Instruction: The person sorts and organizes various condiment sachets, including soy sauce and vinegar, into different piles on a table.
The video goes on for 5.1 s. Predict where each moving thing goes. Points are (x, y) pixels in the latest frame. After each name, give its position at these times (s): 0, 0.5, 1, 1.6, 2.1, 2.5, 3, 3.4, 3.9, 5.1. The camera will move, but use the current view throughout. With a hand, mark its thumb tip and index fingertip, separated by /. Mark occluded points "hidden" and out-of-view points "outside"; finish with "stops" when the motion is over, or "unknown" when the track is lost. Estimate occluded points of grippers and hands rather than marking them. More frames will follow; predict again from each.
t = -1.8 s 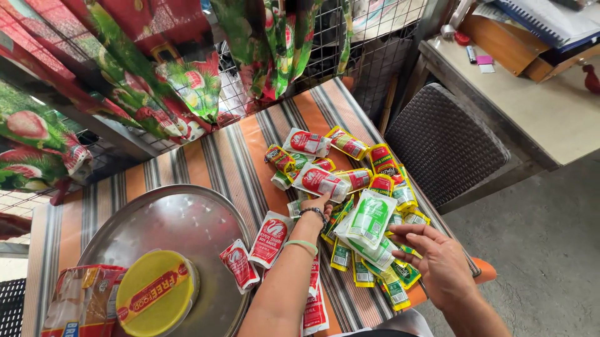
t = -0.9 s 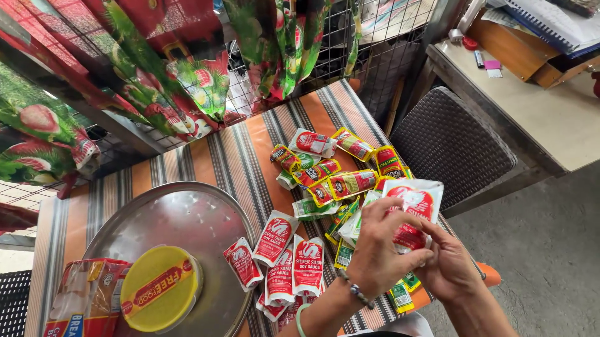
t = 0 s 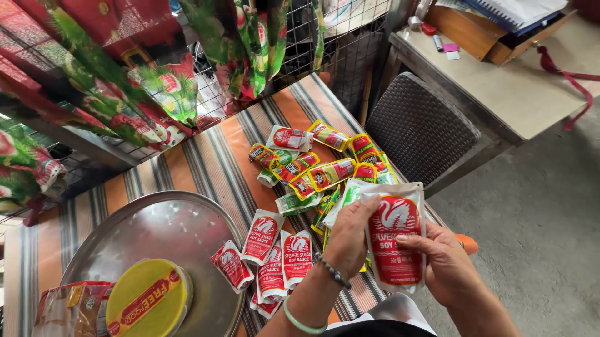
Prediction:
red and white Silver Swan soy sauce pouch: (395, 237) (405, 244) (409, 241) (419, 233) (448, 237) (437, 240) (310, 217) (272, 238) stops
small red Silver Swan soy sauce pouch: (232, 265) (232, 265) (232, 265) (232, 265) (232, 265) (232, 265) (232, 265) (232, 265) (233, 260) (251, 189)
left hand: (377, 199)/(390, 200) (378, 188)/(402, 185) (398, 225)/(404, 201) (418, 281)/(428, 247) (445, 276)/(449, 237) (437, 286)/(439, 238) (322, 231)/(304, 212) (286, 250)/(262, 246) (239, 267)/(217, 271) (316, 155)/(310, 135)
right hand: (403, 237)/(395, 221) (429, 229)/(409, 222) (442, 225)/(417, 221) (456, 223)/(429, 218) (486, 233)/(460, 220) (473, 231)/(448, 221) (389, 235)/(377, 228) (386, 227)/(374, 228) (384, 229)/(374, 230) (390, 232)/(383, 233)

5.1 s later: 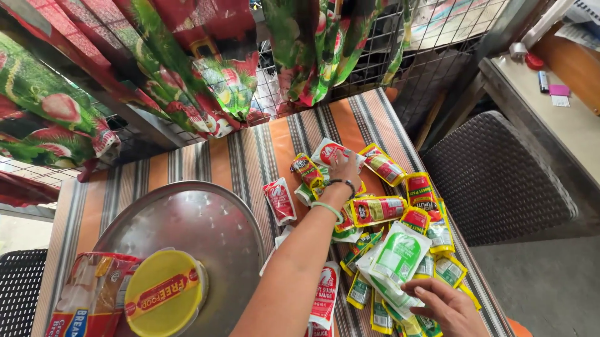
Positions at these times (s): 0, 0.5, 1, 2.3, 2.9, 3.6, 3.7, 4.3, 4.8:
red and white Silver Swan soy sauce pouch: (334, 154) (334, 154) (334, 154) (467, 305) outside outside outside outside outside
left hand: (354, 175)/(352, 152) (356, 201)/(362, 191) (363, 189)/(365, 182) outside outside/(480, 319) (481, 336)/(488, 306) (484, 336)/(492, 308) outside/(500, 331) outside/(509, 325)
right hand: (420, 287)/(411, 284) (416, 269)/(407, 271) (427, 271)/(413, 270) (492, 299)/(444, 284) outside/(529, 330) outside/(501, 325) outside/(507, 328) outside/(508, 325) outside/(527, 333)

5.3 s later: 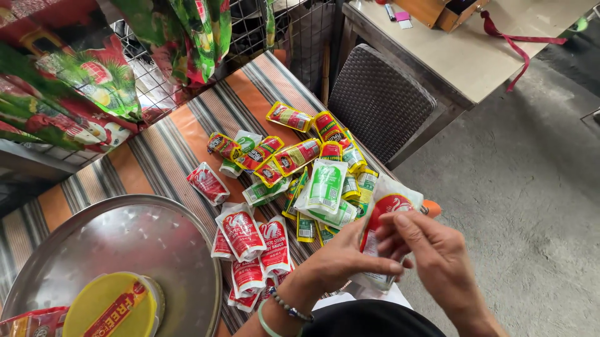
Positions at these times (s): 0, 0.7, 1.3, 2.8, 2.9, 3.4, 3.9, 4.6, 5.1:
red and white Silver Swan soy sauce pouch: (388, 225) (388, 233) (387, 225) (270, 270) stops
red and yellow Datu Puti soy sauce pouch: (224, 146) (224, 146) (224, 146) (224, 146) (224, 146) (224, 140) (258, 114) (256, 120) (256, 120)
left hand: (398, 272)/(405, 225) (372, 267)/(405, 231) (390, 238)/(372, 190) (261, 196)/(249, 181) (263, 191)/(253, 177) (245, 162)/(219, 144) (262, 149)/(261, 121) (328, 218)/(346, 190) (322, 204)/(323, 177)
right hand: (399, 224)/(382, 225) (428, 209)/(416, 210) (416, 214)/(408, 208) (379, 225)/(366, 223) (378, 225)/(366, 224) (383, 216)/(374, 215) (389, 210)/(381, 209) (366, 255)/(369, 244) (373, 240)/(383, 232)

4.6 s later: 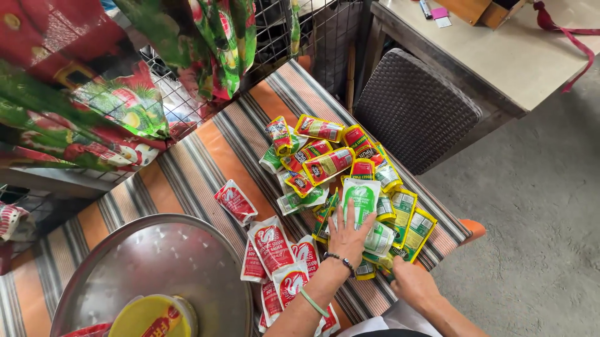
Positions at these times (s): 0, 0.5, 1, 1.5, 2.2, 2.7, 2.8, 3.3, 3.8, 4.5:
small red Silver Swan soy sauce pouch: (235, 202) (235, 202) (219, 202) (216, 209) stops
red and yellow Datu Puti soy sauce pouch: (328, 165) (328, 165) (328, 165) (331, 163) (410, 240) (478, 277) (470, 290) (463, 300) (453, 290) (438, 294)
left hand: (354, 241)/(374, 212) (348, 228)/(349, 198) (245, 209)/(245, 206) (321, 178)/(321, 160) (399, 219)/(400, 214) (473, 304)/(460, 244) (466, 307)/(473, 267) (441, 288)/(426, 220) (433, 288)/(408, 207) (430, 320)/(445, 252)
right hand: (397, 281)/(400, 269) (404, 267)/(416, 259) (365, 254)/(360, 231) (370, 270)/(368, 258) (406, 259)/(400, 230) (488, 289)/(472, 257) (484, 297)/(461, 269) (477, 297)/(457, 277) (469, 283)/(449, 262) (461, 265)/(460, 247)

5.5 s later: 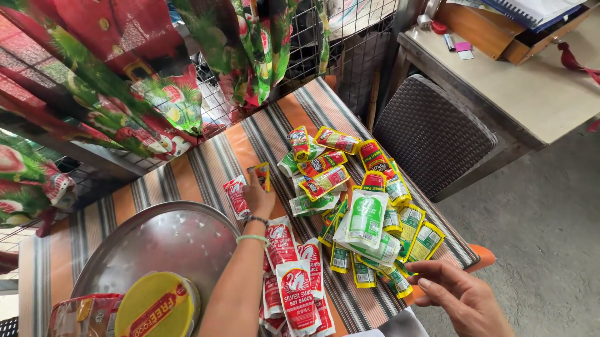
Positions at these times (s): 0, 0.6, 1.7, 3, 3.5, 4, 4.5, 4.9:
red and yellow Datu Puti soy sauce pouch: (262, 177) (243, 194) stops
red and yellow Datu Puti soy sauce pouch: (300, 143) (296, 142) (420, 223) (464, 293) (468, 282) (454, 266) (426, 242) (385, 211)
left hand: (271, 190)/(252, 168) (312, 168)/(310, 156) (416, 241)/(387, 200) (441, 265)/(451, 246) (447, 307)/(459, 262) (436, 311)/(445, 256) (421, 279)/(424, 234) (399, 245)/(398, 233)
right hand: (425, 278)/(416, 269) (401, 275)/(392, 263) (437, 233)/(426, 216) (469, 265)/(450, 244) (480, 270)/(459, 247) (471, 256)/(448, 243) (443, 242)/(423, 231) (407, 228)/(390, 221)

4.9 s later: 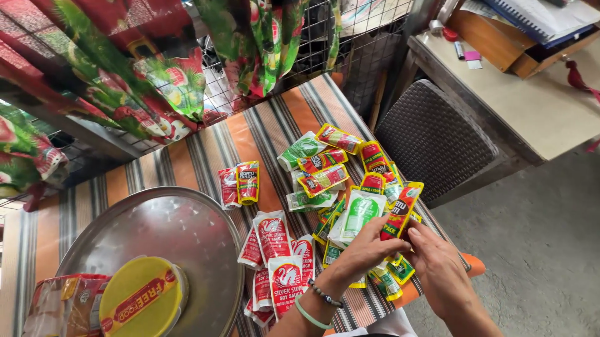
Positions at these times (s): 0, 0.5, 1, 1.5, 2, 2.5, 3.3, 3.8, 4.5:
red and yellow Datu Puti soy sauce pouch: (400, 213) (355, 170) (274, 194) (261, 189) stops
red and yellow Datu Puti soy sauce pouch: (323, 180) (323, 180) (323, 180) (334, 183) (361, 174) (416, 222) (456, 287) (453, 286) (500, 266)
left hand: (408, 247)/(406, 234) (381, 255)/(351, 210) (383, 272)/(373, 228) (380, 278)/(370, 234) (370, 256)/(360, 229) (415, 253)/(420, 234) (450, 308)/(464, 288) (455, 259)/(464, 251) (508, 313)/(505, 223)
right hand: (417, 230)/(399, 222) (361, 179)/(362, 180) (281, 197)/(283, 189) (325, 197)/(315, 181) (372, 163)/(365, 155) (431, 219)/(428, 199) (511, 247)/(475, 243) (485, 255)/(473, 236) (520, 260)/(491, 244)

